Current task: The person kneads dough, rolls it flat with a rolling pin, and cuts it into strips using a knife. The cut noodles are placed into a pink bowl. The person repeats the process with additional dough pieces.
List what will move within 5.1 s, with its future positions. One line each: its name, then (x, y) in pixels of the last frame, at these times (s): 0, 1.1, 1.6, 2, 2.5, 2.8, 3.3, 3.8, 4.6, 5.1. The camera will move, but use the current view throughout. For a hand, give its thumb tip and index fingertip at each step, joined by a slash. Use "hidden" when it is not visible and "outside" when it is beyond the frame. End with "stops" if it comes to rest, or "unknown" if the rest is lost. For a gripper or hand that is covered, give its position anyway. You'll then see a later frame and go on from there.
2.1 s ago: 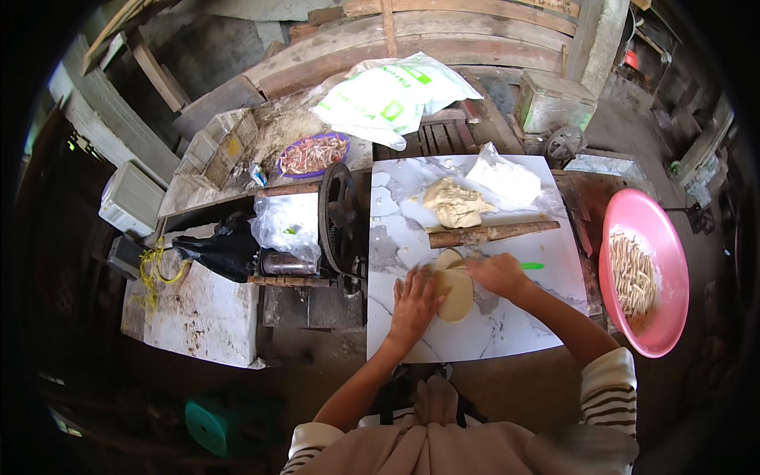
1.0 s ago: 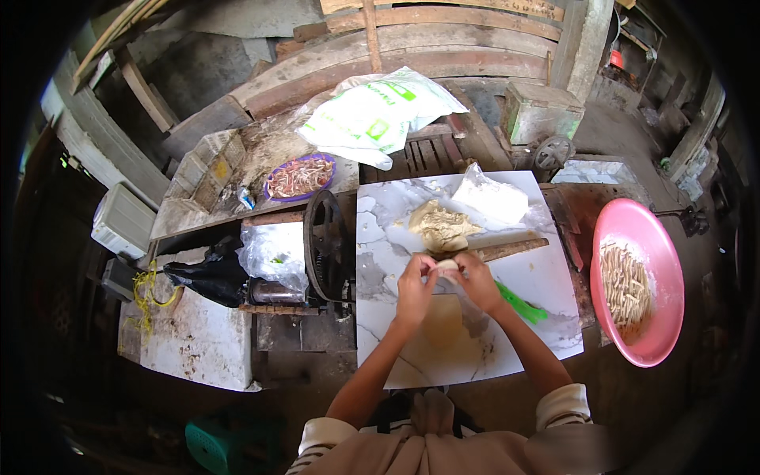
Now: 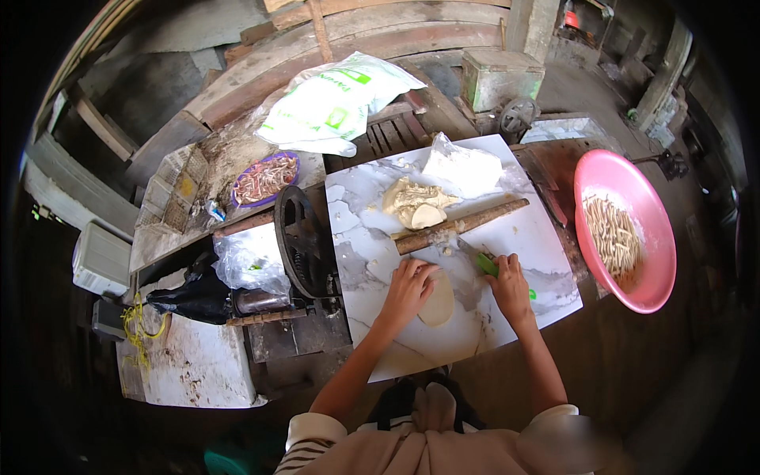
green-handled knife: (496, 270) (452, 311) (456, 321) (465, 354) (502, 293) (485, 308) (485, 308) (485, 308) (432, 301) (420, 307)
thin dough strip: hidden hidden hidden hidden hidden (457, 289) (435, 226) (429, 225) stops
left hand: (432, 283)/(436, 268) (435, 278)/(439, 268) (438, 281)/(440, 269) (438, 282)/(440, 269) (450, 290)/(451, 279) (450, 289)/(447, 283) (430, 229)/(425, 225) (412, 224)/(405, 222) (410, 306)/(412, 284) (412, 306)/(413, 283)
right hand: (489, 279)/(497, 261) (459, 323)/(457, 278) (458, 333)/(458, 293) (463, 362)/(465, 324) (498, 296)/(504, 273) (459, 292)/(463, 279) (438, 228)/(442, 226) (443, 233)/(455, 221) (435, 303)/(430, 271) (425, 306)/(425, 275)

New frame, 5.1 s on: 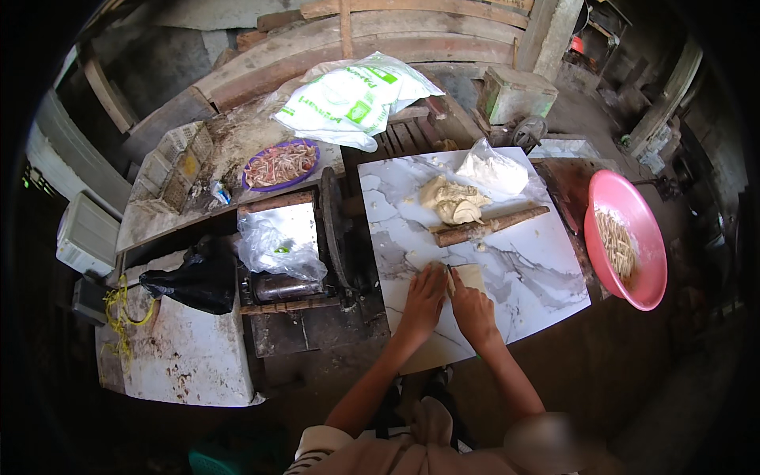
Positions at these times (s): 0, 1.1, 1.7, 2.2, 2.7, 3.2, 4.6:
green-handled knife: (461, 296) (464, 319) (517, 306) (527, 287) (527, 287) (527, 287) (507, 300)
thin dough strip: hidden hidden (443, 292) (439, 290) (444, 284) (458, 216) (466, 216)
left hand: (441, 299)/(445, 275) (441, 299)/(445, 273) (447, 297)/(442, 271) (442, 287)/(435, 279) (441, 286)/(432, 278) (451, 219)/(438, 218) (455, 313)/(445, 284)
right hand: (456, 297)/(458, 268) (459, 324)/(460, 296) (509, 306)/(514, 288) (477, 275)/(477, 257) (447, 282)/(442, 278) (462, 215)/(468, 210) (478, 303)/(483, 300)

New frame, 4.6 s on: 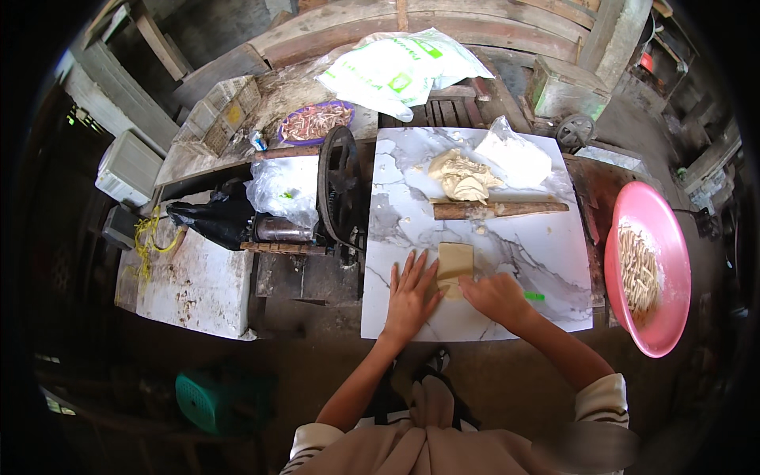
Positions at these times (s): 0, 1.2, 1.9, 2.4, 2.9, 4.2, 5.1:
green-handled knife: (492, 292) (493, 286) (527, 285) (538, 275) (542, 289) (495, 289) (476, 290)
curved dough end piece: hidden (455, 293) (455, 293) (446, 295) (471, 213) (474, 193) (474, 193)
right hand: (466, 289)/(472, 287) (472, 291)/(476, 289) (511, 292)/(514, 291) (507, 276)/(517, 256) (470, 217)/(476, 212) (491, 290)/(500, 259) (473, 294)/(482, 254)

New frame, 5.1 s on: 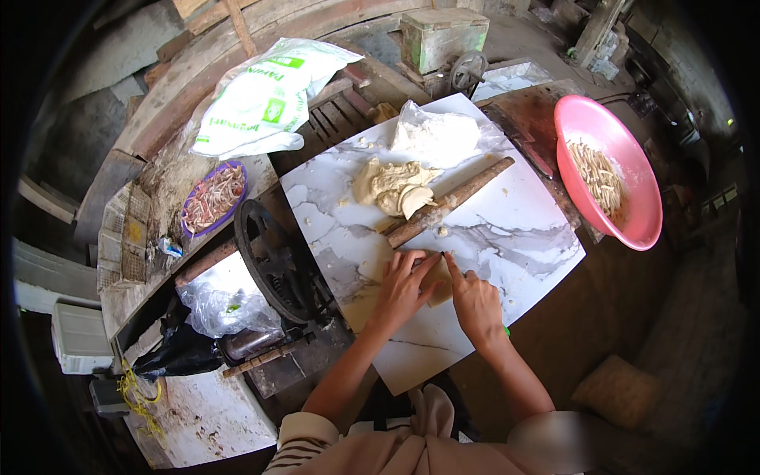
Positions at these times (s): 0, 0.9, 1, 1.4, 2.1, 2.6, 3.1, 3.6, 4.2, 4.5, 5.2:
green-handled knife: (470, 293) (474, 308) (475, 309) (479, 320) (487, 310) (461, 293) (458, 293) (462, 306) (472, 323) (483, 335) (455, 292)
right hand: (466, 294)/(454, 253) (470, 309)/(460, 270) (471, 311)/(461, 272) (475, 320)/(465, 281) (482, 317)/(476, 276) (460, 300)/(455, 257) (456, 302)/(453, 260) (461, 311)/(456, 270) (469, 330)/(466, 292) (481, 345)/(478, 306) (447, 295)/(443, 255)

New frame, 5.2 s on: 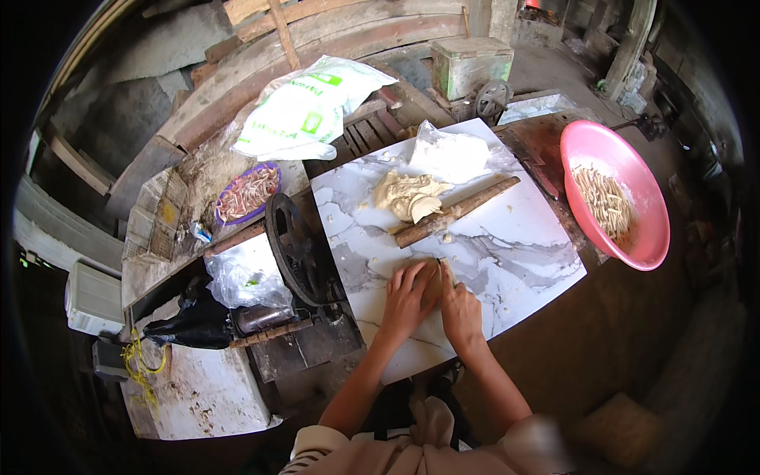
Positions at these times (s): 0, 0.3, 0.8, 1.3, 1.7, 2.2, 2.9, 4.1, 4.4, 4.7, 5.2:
green-handled knife: (454, 294) (452, 297) (457, 311) (464, 328) (462, 307) (451, 295) (448, 297) (466, 329) (449, 296) stops
right hand: (448, 299)/(446, 260) (451, 305)/(449, 267) (456, 321)/(453, 281) (466, 343)/(461, 302) (464, 321)/(459, 280) (450, 300)/(445, 262) (448, 306)/(442, 265) (466, 345)/(462, 305) (449, 305)/(444, 265) (448, 304)/(441, 263) (446, 309)/(443, 271)

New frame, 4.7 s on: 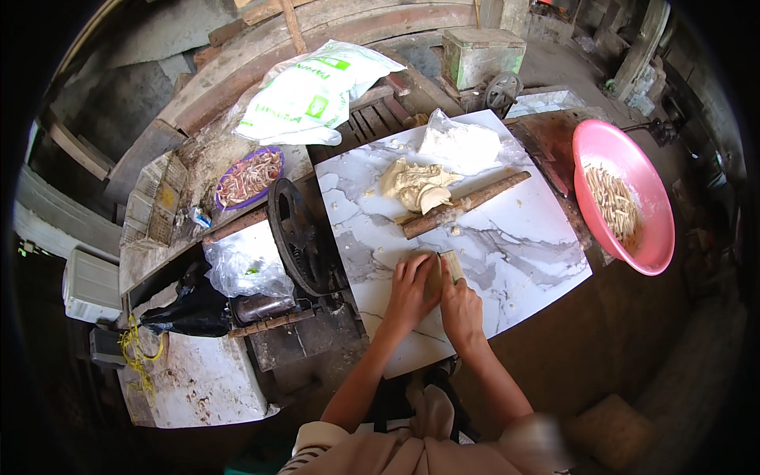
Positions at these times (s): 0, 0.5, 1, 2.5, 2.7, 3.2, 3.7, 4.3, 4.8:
green-handled knife: (452, 290) (452, 296) (457, 307) (452, 291) (451, 291) (450, 302) (454, 313) (462, 311) (447, 291)
right hand: (453, 298)/(448, 256) (451, 303)/(449, 264) (457, 318)/(454, 278) (448, 293)/(445, 257) (449, 294)/(445, 259) (449, 306)/(448, 267) (454, 326)/(451, 286) (460, 325)/(459, 284) (446, 295)/(441, 259)

